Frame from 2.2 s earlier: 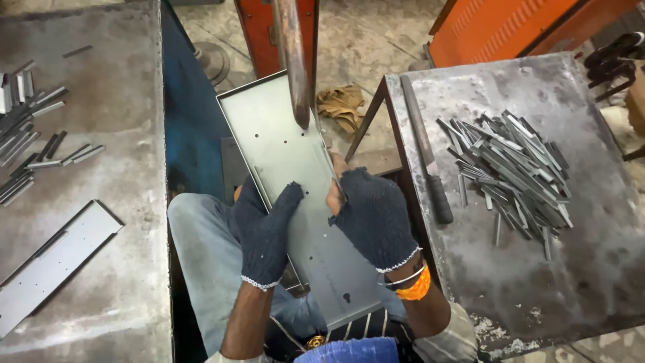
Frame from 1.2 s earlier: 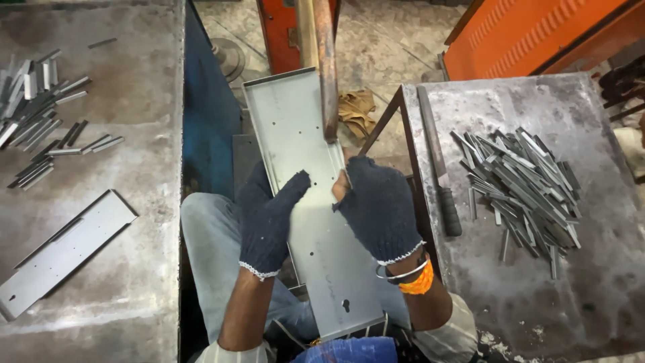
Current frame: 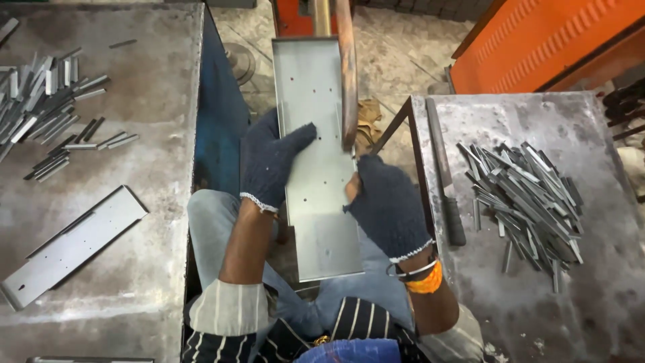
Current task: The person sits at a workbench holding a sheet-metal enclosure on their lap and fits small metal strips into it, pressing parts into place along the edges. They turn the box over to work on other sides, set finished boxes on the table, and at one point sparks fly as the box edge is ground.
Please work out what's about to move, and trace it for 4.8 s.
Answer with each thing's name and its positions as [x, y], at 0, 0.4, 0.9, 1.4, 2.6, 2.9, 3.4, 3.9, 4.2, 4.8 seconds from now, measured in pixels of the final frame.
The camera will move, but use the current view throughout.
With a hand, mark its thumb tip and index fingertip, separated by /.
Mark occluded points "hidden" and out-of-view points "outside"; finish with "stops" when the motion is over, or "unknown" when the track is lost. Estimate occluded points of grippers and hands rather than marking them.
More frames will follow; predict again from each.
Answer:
grey sheet-metal tray panel: [317, 161] [320, 180] [265, 202] [144, 344] outside stops
grey sheet-metal tray panel: [75, 246] [75, 246] [75, 246] [75, 246] [75, 246] [130, 226] [164, 255] [146, 224] [227, 241] [346, 233]
small flat metal spacer bar: hidden hidden hidden [152, 325] [191, 291] [191, 291] [192, 259] [217, 229] [266, 212] hidden
left hand: [311, 130]/[307, 118] [310, 152]/[306, 133] [242, 200]/[236, 180] [101, 362]/[89, 361] [178, 226]/[133, 223] [178, 219]/[125, 194] [194, 238]/[135, 241] [125, 226]/[121, 213] [208, 217]/[214, 205] [333, 202]/[336, 193]
right hand: [351, 182]/[360, 179] [352, 206]/[358, 199] [271, 197]/[298, 206] [166, 335]/[182, 320] [200, 300]/[214, 288] [200, 300]/[213, 288] [196, 267]/[214, 268] [223, 239]/[233, 239] [271, 217]/[278, 218] [446, 210]/[461, 217]

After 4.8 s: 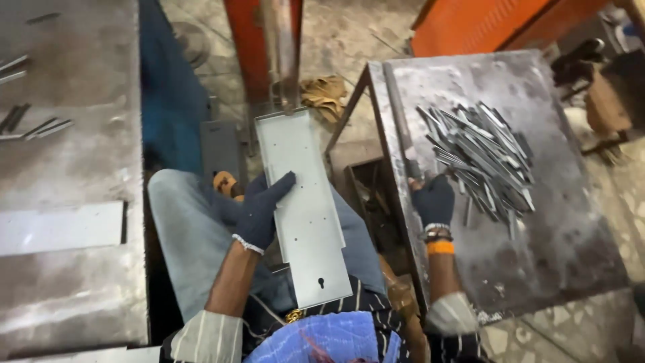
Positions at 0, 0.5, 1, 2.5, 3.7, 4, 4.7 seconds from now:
grey sheet-metal tray panel: [302, 207] [306, 205] [283, 193] [257, 173] [279, 176] [275, 166] [260, 126]
narrow metal strip: hidden hidden [280, 179] [302, 132] [311, 134] [309, 118] hidden
left hand: [290, 177]/[294, 169] [279, 172]/[286, 170] [278, 188]/[283, 183] [276, 167]/[267, 151] [281, 163]/[278, 147] [280, 146]/[278, 130] [267, 106]/[266, 89]
right hand: [411, 179]/[426, 184] [429, 168]/[432, 170] [293, 203]/[301, 190] [308, 159]/[311, 141] [312, 154]/[327, 163] [313, 141]/[326, 150] [310, 146]/[320, 139]

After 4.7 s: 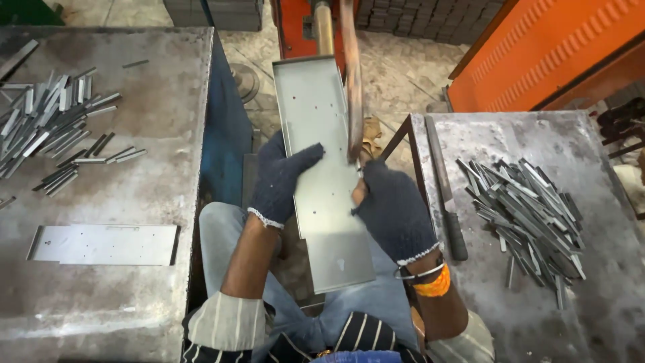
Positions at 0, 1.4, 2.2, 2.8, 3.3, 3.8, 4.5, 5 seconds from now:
grey sheet-metal tray panel: [322, 176] outside outside outside outside outside hidden hidden
grey sheet-metal tray panel: [104, 244] [104, 244] [104, 244] [126, 242] [160, 262] [158, 249] [338, 251] [389, 264]
small flat metal spacer bar: hidden outside [154, 308] [163, 264] [211, 251] [227, 235] [405, 228] hidden
left hand: [318, 152]/[317, 136] outside outside [197, 242]/[180, 224] [184, 253]/[123, 253] [146, 260]/[132, 254] [335, 228]/[338, 219] [397, 237]/[396, 230]
right hand: [355, 191]/[364, 185] outside/[173, 360] outside [169, 263]/[176, 272] [218, 251]/[222, 261] [236, 238]/[236, 248] [403, 242]/[401, 238] [490, 212]/[502, 214]

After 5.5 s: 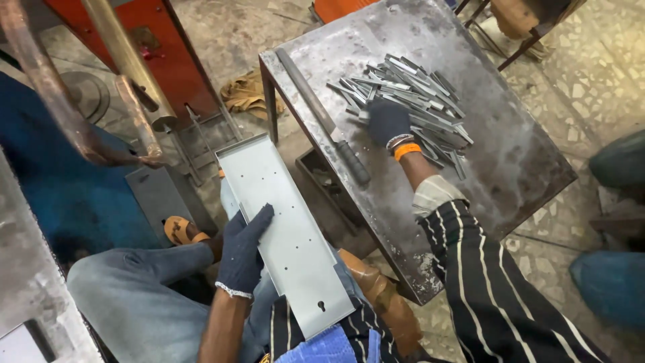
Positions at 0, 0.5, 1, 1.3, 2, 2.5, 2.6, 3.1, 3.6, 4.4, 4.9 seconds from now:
grey sheet-metal tray panel: [285, 234] [284, 235] [274, 229] [249, 232] [251, 235] [235, 229] [200, 231] [152, 248] [134, 245] [138, 237] [97, 205]
small flat metal spacer bar: hidden hidden hidden [256, 228] [258, 224] [276, 198] [250, 207] [196, 211] [183, 200] hidden hidden
narrow metal strip: hidden hidden hidden hidden hidden hidden hidden [181, 202] [159, 185] [161, 167] hidden
left hand: [267, 211]/[271, 204] [266, 213]/[271, 204] [258, 216]/[262, 206] [241, 222]/[244, 209] [257, 224]/[262, 213] [247, 234]/[237, 209] [215, 236]/[208, 214] [180, 245]/[171, 229] [145, 233]/[145, 219] [150, 219]/[149, 200] [102, 182]/[105, 164]
right hand: [372, 120]/[371, 113] [387, 146]/[405, 142] [326, 182]/[329, 178] [254, 235]/[261, 225] [269, 235]/[266, 221] [275, 209]/[267, 172] [250, 212]/[255, 206] [197, 221]/[181, 186] [175, 205]/[171, 182] [177, 194]/[193, 190] [168, 195]/[178, 188]

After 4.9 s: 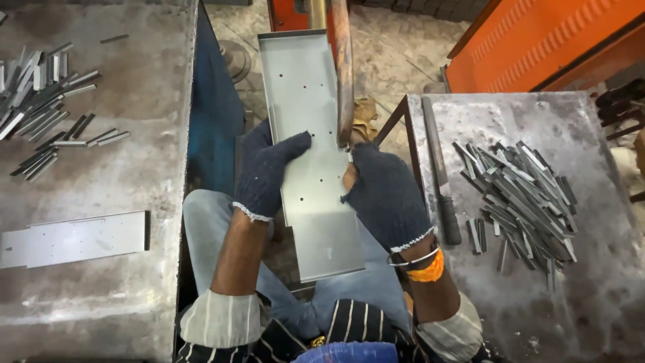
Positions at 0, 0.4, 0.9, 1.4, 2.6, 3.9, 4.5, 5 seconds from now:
grey sheet-metal tray panel: [312, 156] [316, 160] [307, 190] [107, 317] outside outside stops
grey sheet-metal tray panel: [71, 239] [71, 239] [71, 239] [71, 239] [71, 239] [71, 239] [145, 265] [146, 249]
small flat metal spacer bar: hidden hidden hidden hidden hidden [160, 238] [180, 231] [176, 229]
left hand: [304, 139]/[304, 126] [314, 139]/[315, 121] [305, 166]/[306, 149] [134, 288]/[96, 282] outside [148, 258]/[124, 256] [165, 253]/[100, 248] [107, 251]/[85, 246]
right hand: [348, 172]/[357, 170] [349, 183]/[360, 180] [354, 209]/[362, 209] [184, 284]/[200, 273] outside/[119, 362] [158, 238]/[158, 240] [182, 229]/[184, 230] [180, 229]/[180, 227]

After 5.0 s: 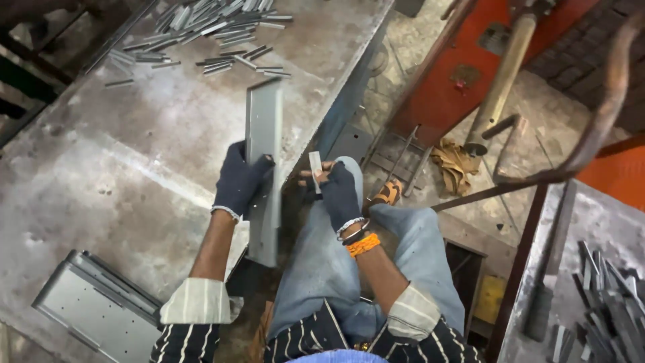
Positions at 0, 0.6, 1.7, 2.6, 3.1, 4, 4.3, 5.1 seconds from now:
grey sheet-metal tray panel: [264, 171] [455, 254] [542, 286] [504, 265] [501, 263] [514, 262] [538, 264] [589, 253]
small flat metal spacer bar: [315, 169] [452, 228] hidden [475, 247] [500, 262] [511, 259] [526, 256] [551, 231]
narrow metal strip: hidden hidden hidden hidden [496, 241] [506, 243] [523, 241] [548, 210]
left hand: [269, 158]/[251, 145] [430, 227]/[432, 209] [487, 242]/[487, 243] [453, 244]/[453, 239] [449, 243]/[444, 231] [456, 255]/[442, 232] [468, 254]/[460, 232] [512, 219]/[509, 198]
right hand: [320, 171]/[318, 170] [451, 237]/[449, 239] [584, 305]/[589, 321] [476, 256]/[479, 252] [491, 261]/[505, 250] [501, 263]/[521, 240] [514, 264]/[534, 240] [532, 233]/[547, 239]

